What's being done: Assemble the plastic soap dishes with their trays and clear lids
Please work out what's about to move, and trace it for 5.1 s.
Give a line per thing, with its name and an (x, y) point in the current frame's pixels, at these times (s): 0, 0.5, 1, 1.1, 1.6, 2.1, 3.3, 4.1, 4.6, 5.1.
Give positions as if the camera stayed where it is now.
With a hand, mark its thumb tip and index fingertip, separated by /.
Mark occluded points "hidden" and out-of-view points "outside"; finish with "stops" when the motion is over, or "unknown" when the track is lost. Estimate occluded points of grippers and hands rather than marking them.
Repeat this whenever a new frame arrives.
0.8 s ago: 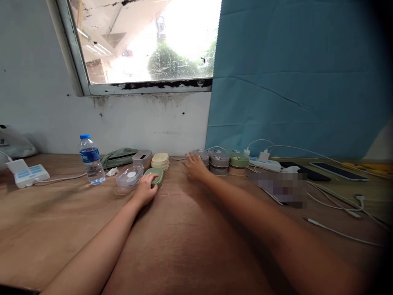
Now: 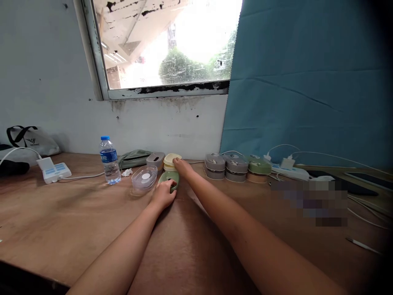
green slotted soap tray: (170, 179) (174, 183) (210, 187) (219, 196) (222, 216) (220, 213) (218, 216) (217, 216) (220, 216) (223, 217)
cream soap dish base: (173, 158) (197, 182) (220, 220) (220, 220) (222, 231) (218, 228) (217, 231) (217, 231) (221, 232) (223, 234)
clear lid with sticker: (144, 176) (144, 176) (144, 176) (144, 176) (144, 176) (149, 174) (148, 177) (180, 168) (201, 181) (215, 191)
left hand: (175, 191)/(178, 186) (175, 193)/(179, 182) (194, 197)/(197, 183) (199, 203)/(203, 191) (200, 218)/(208, 204) (149, 180)/(149, 172) (149, 175)/(146, 169) (165, 170)/(160, 169) (195, 201)/(186, 189) (217, 225)/(206, 206)
right hand: (173, 167)/(173, 163) (214, 198)/(209, 197) (248, 213)/(239, 210) (253, 207)/(249, 204) (239, 246)/(223, 207) (239, 243)/(221, 213) (238, 244)/(222, 223) (238, 243)/(222, 222) (237, 231)/(231, 205) (228, 226)/(236, 193)

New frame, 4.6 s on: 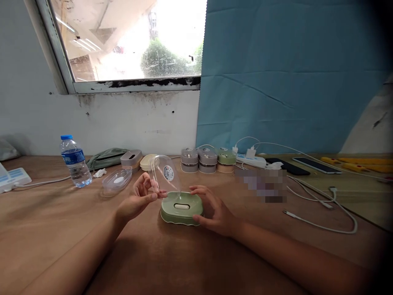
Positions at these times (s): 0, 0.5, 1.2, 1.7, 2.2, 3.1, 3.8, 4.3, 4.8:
green slotted soap tray: (182, 206) (184, 208) (183, 207) (184, 206) (179, 201) (171, 163) stops
cream soap dish base: (181, 220) (182, 222) (181, 220) (181, 220) (176, 213) hidden hidden hidden hidden
clear lid with sticker: (165, 176) (179, 184) (183, 201) (183, 199) (179, 195) (171, 159) stops
cream soap dish base: (149, 161) (149, 161) (149, 161) (149, 161) (149, 161) (149, 161) (150, 159) (150, 158) (182, 165)
left hand: (157, 195)/(150, 185) (177, 215)/(168, 199) (169, 204)/(169, 190) (169, 207)/(167, 190) (157, 186)/(157, 182) (149, 186)/(148, 184) (152, 172)/(157, 166) (150, 167)/(154, 168) (172, 176)/(165, 173)
right hand: (194, 218)/(191, 196) (187, 215)/(196, 184) (192, 220)/(190, 192) (197, 228)/(192, 193) (193, 219)/(182, 195) (167, 175)/(168, 162) (181, 202)/(176, 195) (206, 209)/(202, 208) (211, 197)/(208, 183)

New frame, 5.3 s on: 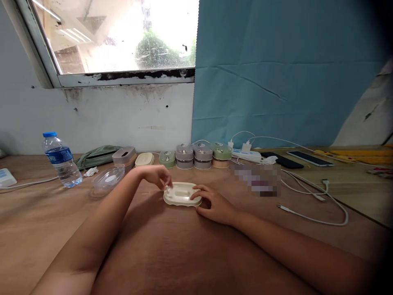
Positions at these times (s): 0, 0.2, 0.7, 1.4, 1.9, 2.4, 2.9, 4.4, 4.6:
cream soap dish base: (182, 194) (182, 194) (181, 194) (182, 195) (187, 205) (182, 205) (180, 205) (182, 219) (184, 219)
gray slotted soap tray: (124, 154) (124, 154) (126, 155) (144, 123) (181, 192) (182, 191) (180, 193) (183, 204) (185, 205)
clear lid with sticker: (107, 179) (107, 179) (107, 179) (107, 179) (107, 179) (107, 179) (102, 181) (151, 175) (163, 186)
left hand: (163, 186)/(165, 183) (139, 157)/(144, 152) (124, 160)/(126, 156) (135, 137)/(134, 131) (160, 199)/(168, 198) (164, 199)/(167, 183) (127, 176)/(128, 168) (155, 183)/(147, 175) (173, 208)/(165, 186)
right hand: (200, 207)/(191, 199) (199, 206)/(191, 202) (199, 205)/(192, 202) (198, 205)/(195, 182) (197, 207)/(193, 179) (194, 207)/(190, 188) (194, 208)/(189, 191) (195, 217)/(192, 195) (189, 223)/(191, 190)

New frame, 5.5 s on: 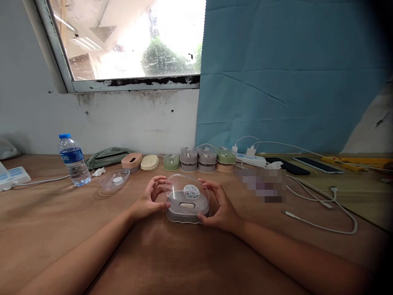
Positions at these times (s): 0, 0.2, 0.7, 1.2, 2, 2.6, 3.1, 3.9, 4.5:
cream soap dish base: (187, 221) (187, 221) (187, 222) (188, 222) (189, 226) (188, 227) (188, 227) (172, 198) hidden
gray slotted soap tray: (187, 206) (187, 206) (187, 207) (187, 207) (188, 210) (189, 210) (188, 210) (174, 187) (169, 156)
clear lid with sticker: (187, 193) (187, 196) (187, 200) (187, 201) (188, 203) (188, 204) (188, 204) (175, 181) (168, 152)
left hand: (169, 205)/(166, 180) (170, 209)/(169, 182) (172, 215)/(172, 189) (173, 216)/(174, 191) (171, 222)/(176, 195) (171, 226)/(179, 199) (171, 226)/(178, 200) (151, 184)/(148, 173) (143, 179)/(139, 175)
right hand: (200, 214)/(204, 187) (201, 214)/(201, 188) (202, 214)/(195, 191) (204, 217)/(196, 193) (206, 221)/(200, 199) (207, 232)/(195, 206) (206, 231)/(197, 209) (182, 203)/(178, 184) (162, 161)/(166, 152)

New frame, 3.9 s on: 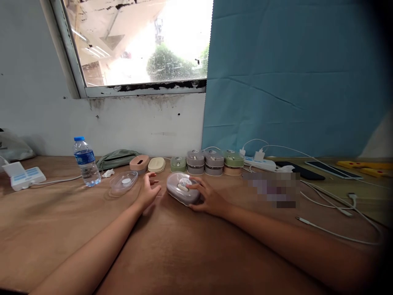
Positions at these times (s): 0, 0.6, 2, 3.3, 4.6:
gray slotted soap tray: (183, 189) (176, 159) stops
clear lid with sticker: (184, 184) (175, 155) (179, 154) stops
cream soap dish base: (157, 164) (157, 164) (156, 162) (204, 219) (201, 229)
pink slotted soap tray: (139, 162) (139, 162) hidden (136, 159) (200, 209)
left hand: (160, 186)/(156, 175) (152, 181)/(148, 177) (154, 183)/(155, 182) (138, 162)/(138, 162) (184, 212)/(179, 213)
right hand: (191, 205)/(187, 187) (170, 164)/(173, 155) (158, 172)/(157, 169) (233, 221)/(217, 216) (219, 237)/(209, 205)

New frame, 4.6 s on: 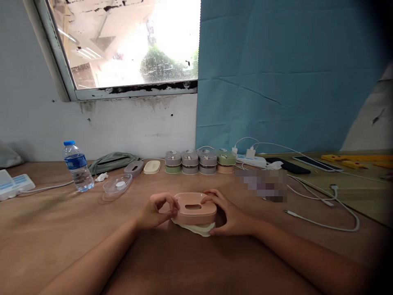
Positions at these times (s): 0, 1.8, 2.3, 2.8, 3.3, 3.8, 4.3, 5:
clear lid with sticker: (117, 185) (124, 181) (130, 175) (131, 175) (163, 168) (187, 178) (204, 196) (197, 195)
left hand: (177, 213)/(173, 213) (123, 183)/(122, 174) (123, 177)/(122, 171) (125, 178)/(130, 173) (150, 176)/(146, 174) (166, 188)/(160, 188) (193, 219)/(186, 208) (146, 182)/(145, 181)
right hand: (213, 235)/(202, 204) (212, 233)/(205, 212) (215, 234)/(207, 213) (215, 234)/(206, 213) (215, 234)/(207, 212) (211, 227)/(201, 197) (197, 227)/(200, 192) (211, 219)/(203, 187)

